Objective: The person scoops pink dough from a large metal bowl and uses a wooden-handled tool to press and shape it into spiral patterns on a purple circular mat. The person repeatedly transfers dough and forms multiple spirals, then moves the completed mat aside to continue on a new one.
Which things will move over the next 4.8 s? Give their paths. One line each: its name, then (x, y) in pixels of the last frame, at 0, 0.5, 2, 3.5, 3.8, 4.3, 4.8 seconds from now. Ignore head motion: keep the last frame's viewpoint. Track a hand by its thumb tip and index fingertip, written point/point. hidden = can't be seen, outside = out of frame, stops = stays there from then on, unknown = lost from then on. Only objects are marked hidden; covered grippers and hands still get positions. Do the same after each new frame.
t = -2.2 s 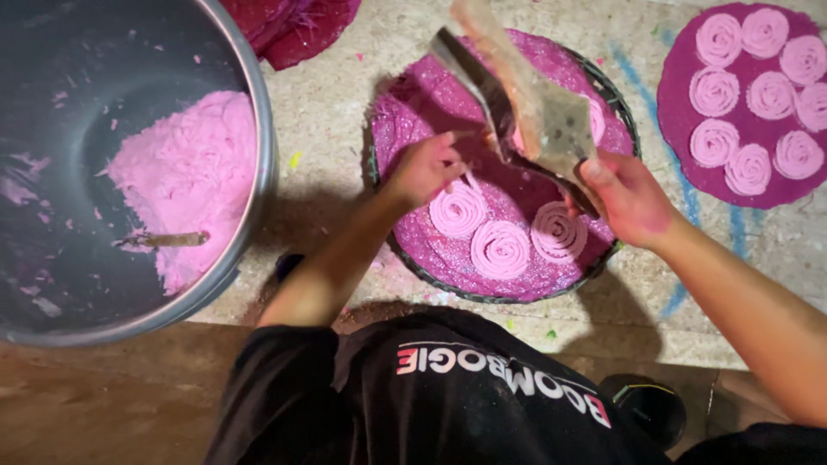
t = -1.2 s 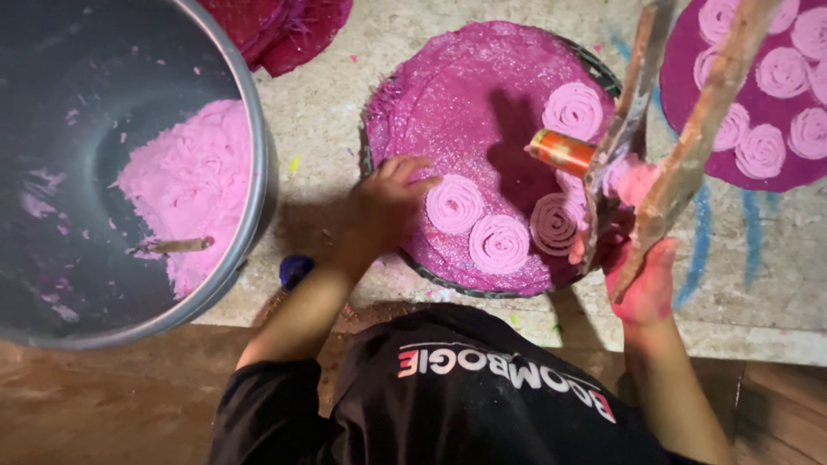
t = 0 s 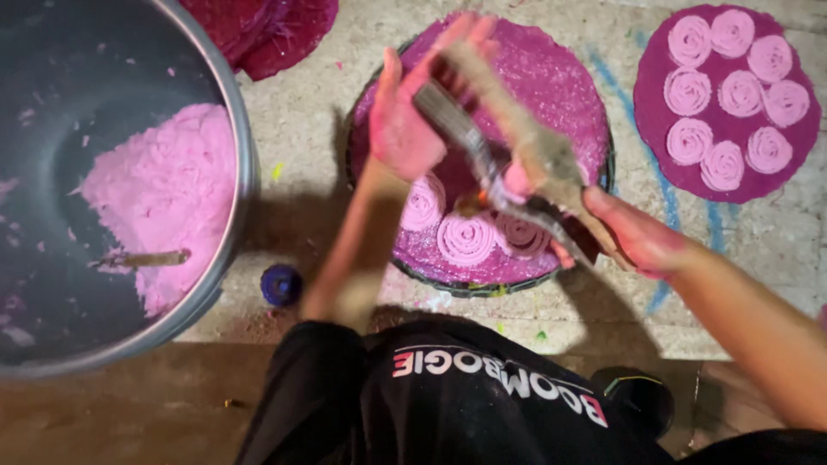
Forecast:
wooden dough press: (530, 168) (513, 154) (551, 129) (499, 169) (560, 151) (569, 133) (587, 108)
left hand: (386, 60)/(449, 33) (395, 54)/(424, 69) (413, 10)/(456, 29) (357, 57)/(399, 75) (438, 47)/(471, 66) (466, 49)/(508, 57) (510, 148)/(517, 124)
right hand: (600, 191)/(554, 229) (566, 180)/(563, 220) (601, 156)/(598, 198) (554, 185)/(560, 236) (613, 176)/(617, 227) (628, 158)/(623, 199) (628, 148)/(624, 184)

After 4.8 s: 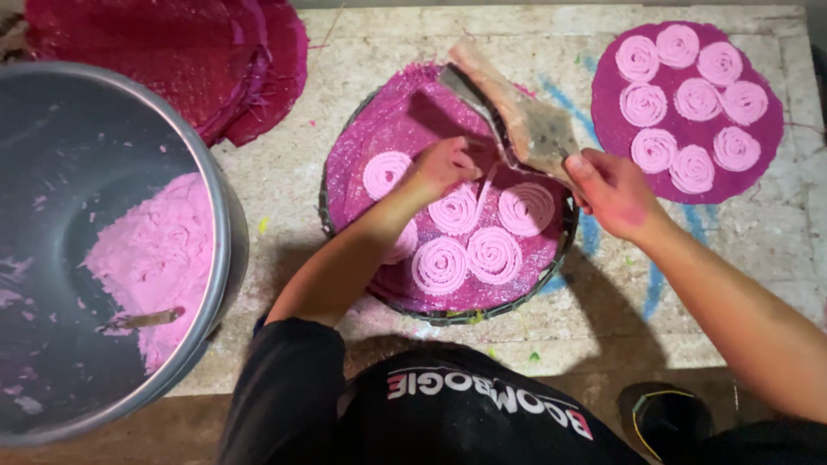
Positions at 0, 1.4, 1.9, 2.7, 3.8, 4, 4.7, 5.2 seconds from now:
wooden dough press: (530, 129) (637, 203) (651, 215) outside outside outside outside outside
small wooden-handled spatula: (145, 319) (145, 319) (145, 319) (145, 319) (145, 319) (145, 319) (163, 319) (179, 318)
lump of pink dough: (158, 262) (158, 262) (158, 262) (158, 262) (158, 262) (140, 265) outside outside
left hand: (476, 173)/(480, 151) (432, 173)/(441, 164) (431, 171)/(447, 162) outside outside outside outside outside
right hand: (572, 160)/(578, 193) (671, 268)/(601, 244) (681, 280)/(611, 250) outside (24, 361)/outside (143, 344)/(122, 305) (110, 311)/(104, 299) (99, 357)/(106, 343)

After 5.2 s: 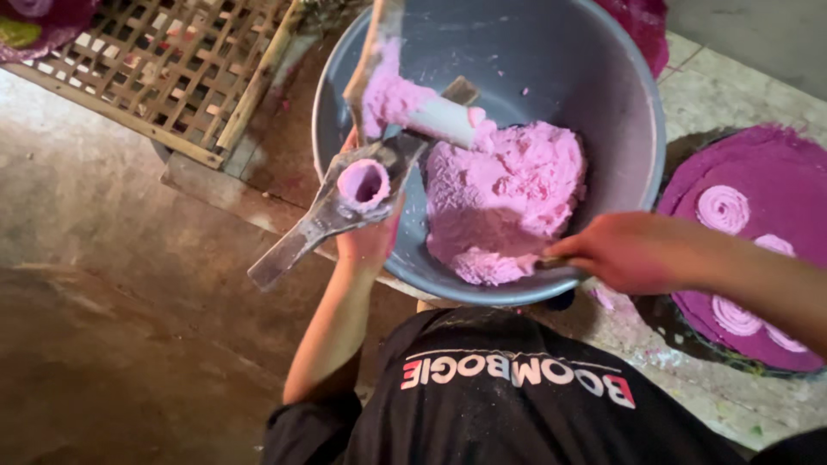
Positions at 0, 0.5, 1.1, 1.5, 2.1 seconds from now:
wooden dough press: (371, 152) (470, 199) (470, 214) (435, 195) (389, 166)
small wooden-handled spatula: (549, 262) (518, 198) (526, 198) (534, 197) (520, 175)
left hand: (405, 180)/(371, 128) (498, 232)/(484, 165) (501, 234)/(494, 193) (445, 208)/(446, 161) (389, 164)/(398, 124)
right hand: (572, 263)/(543, 253) (579, 215)/(565, 206) (559, 249)/(548, 230) (648, 239)/(619, 205) (617, 228)/(576, 190)

